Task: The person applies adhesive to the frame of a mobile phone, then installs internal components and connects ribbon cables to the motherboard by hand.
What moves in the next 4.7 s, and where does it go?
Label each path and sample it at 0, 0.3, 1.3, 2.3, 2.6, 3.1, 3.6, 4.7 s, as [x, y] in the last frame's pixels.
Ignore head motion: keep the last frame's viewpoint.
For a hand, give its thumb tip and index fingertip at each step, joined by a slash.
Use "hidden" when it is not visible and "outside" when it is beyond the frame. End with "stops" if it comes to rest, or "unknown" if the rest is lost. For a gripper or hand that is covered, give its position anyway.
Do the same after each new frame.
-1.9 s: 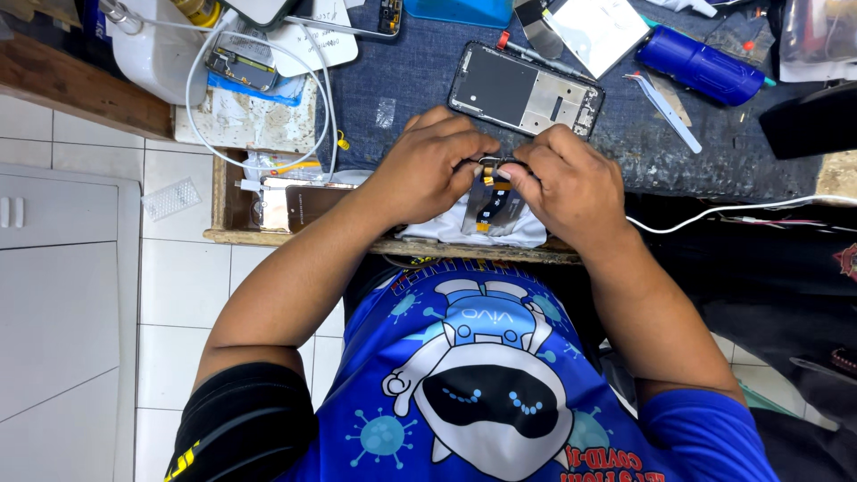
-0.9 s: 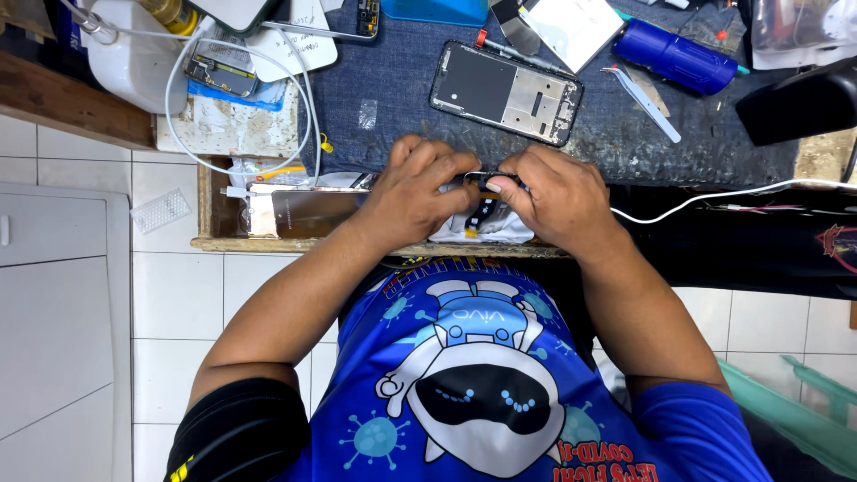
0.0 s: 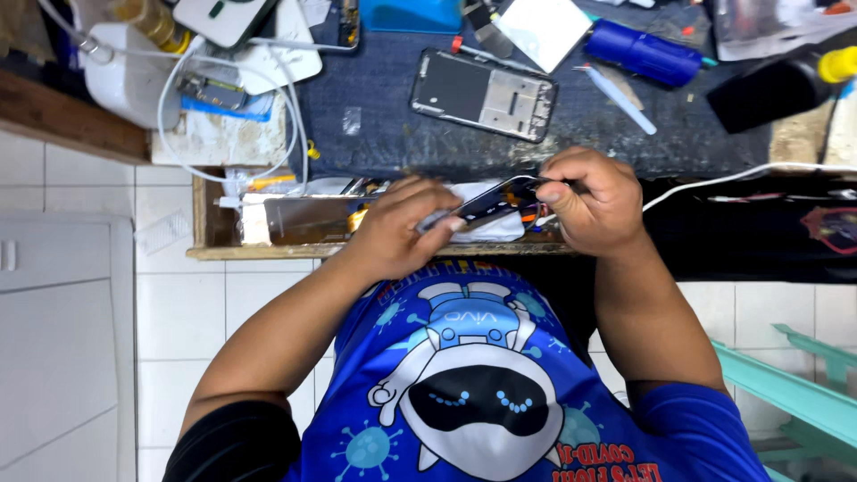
black phone mid-frame: [483, 95] [483, 95] [483, 95] [488, 102] [506, 96] [501, 96] [495, 91] [489, 91]
phone display panel with orange ribbon cable: [493, 204] [539, 221] [664, 79] [625, 77] [604, 87] [580, 78] [553, 71] [511, 60]
left hand: [458, 224]/[458, 196] [466, 218]/[493, 198] [414, 138]/[429, 10] [459, 137]/[430, 5] [492, 135]/[481, 21] [482, 123]/[483, 19] [470, 121]/[472, 17] [473, 124]/[460, 31]
right hand: [533, 191]/[547, 180] [625, 242]/[579, 212] [642, 163]/[679, 88] [626, 154]/[635, 95] [603, 154]/[621, 96] [586, 153]/[602, 90] [565, 152]/[574, 87] [522, 126]/[539, 68]

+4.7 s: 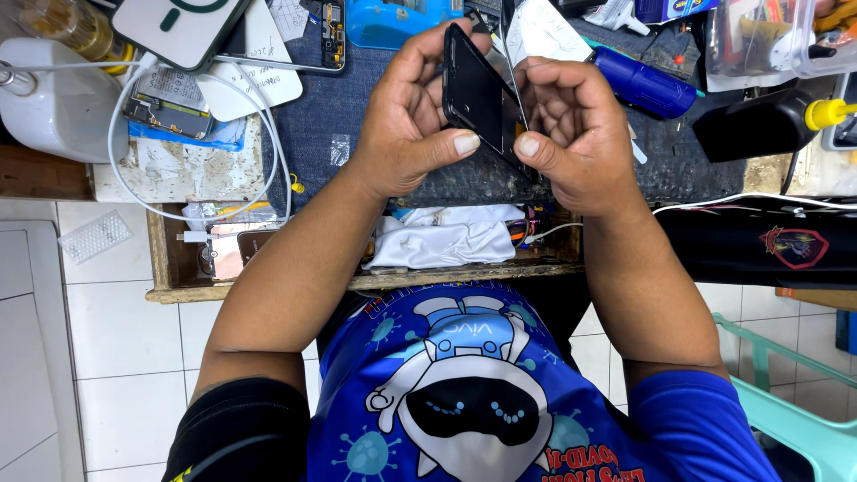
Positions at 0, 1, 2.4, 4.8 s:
black phone mid-frame: [482, 102] [479, 101] [431, 68] [467, 121]
phone display panel with orange ribbon cable: [510, 74] [509, 69] [619, 68] [576, 96]
left hand: [469, 143]/[454, 37] [467, 145]/[452, 38] [379, 62]/outside [410, 121]/[388, 36]
right hand: [521, 146]/[539, 83] [517, 149]/[536, 85] [655, 95]/[644, 39] [570, 165]/[574, 164]

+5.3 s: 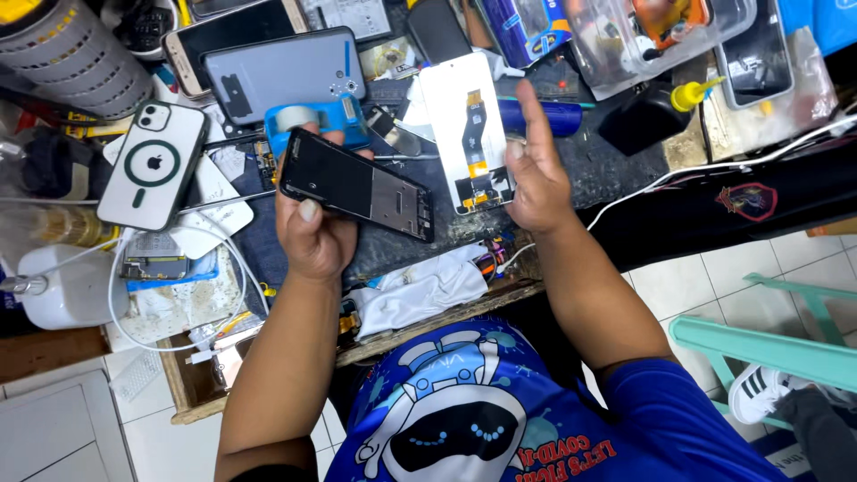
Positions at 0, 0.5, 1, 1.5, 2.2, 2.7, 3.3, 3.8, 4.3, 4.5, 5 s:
black phone mid-frame: [356, 186] [350, 192] [343, 195] [343, 197] [349, 195] [350, 193] [350, 194] [348, 193] [356, 196] stops
phone display panel with orange ribbon cable: [467, 133] [513, 100] [435, 134] [416, 145] [398, 166] [373, 158] [354, 156] [360, 157] [370, 158] stops
left hand: [309, 204]/[312, 129] [305, 210]/[307, 134] [305, 216]/[308, 135] [305, 219]/[304, 137] [322, 221]/[309, 139] [331, 217]/[314, 139] [335, 220]/[316, 142] [331, 219]/[312, 144] [337, 220]/[318, 151] [336, 221]/[321, 153] [335, 208]/[307, 152]
right hand: [513, 149]/[516, 92] [550, 120]/[503, 88] [468, 195]/[456, 139] [451, 212]/[446, 160] [430, 220]/[422, 175] [411, 214]/[401, 161] [390, 215]/[386, 169] [397, 215]/[393, 167] [397, 205]/[388, 147] [406, 195]/[395, 149] [408, 206]/[399, 164]

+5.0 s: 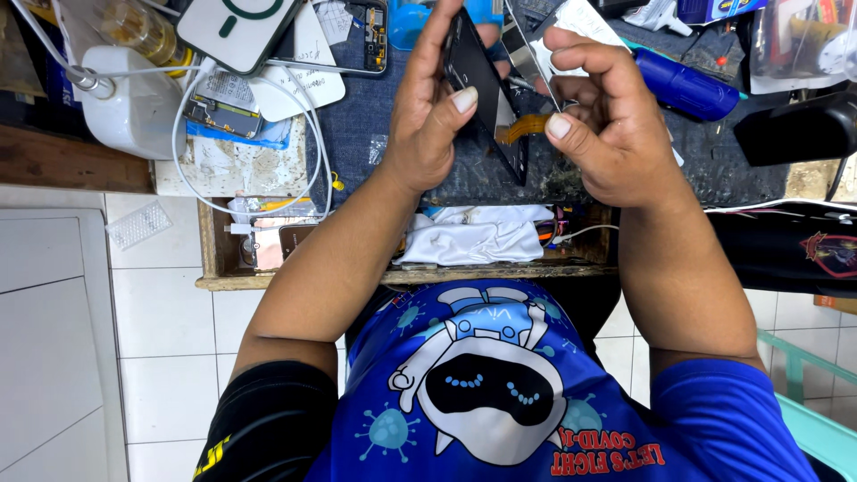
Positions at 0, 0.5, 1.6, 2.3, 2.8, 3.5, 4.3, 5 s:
black phone mid-frame: [485, 96] [479, 109] [465, 105] [467, 102] [468, 112] [469, 109] [451, 96] [433, 86]
phone display panel with orange ribbon cable: [532, 56] [518, 76] [517, 96] [521, 98] [527, 78] [506, 72] [492, 87] [483, 80]
left hand: [468, 99]/[451, 11] [480, 115]/[457, 14] [502, 103]/[457, 39] [496, 97]/[446, 14] [439, 78]/[436, 22] [474, 81]/[427, 20] [454, 77]/[426, 28] [435, 81]/[416, 24]
right hand: [553, 128]/[565, 70] [538, 149]/[550, 91] [561, 161]/[517, 104] [526, 163]/[522, 95] [552, 156]/[545, 78] [533, 145]/[521, 76] [522, 156]/[508, 88] [512, 162]/[499, 93]

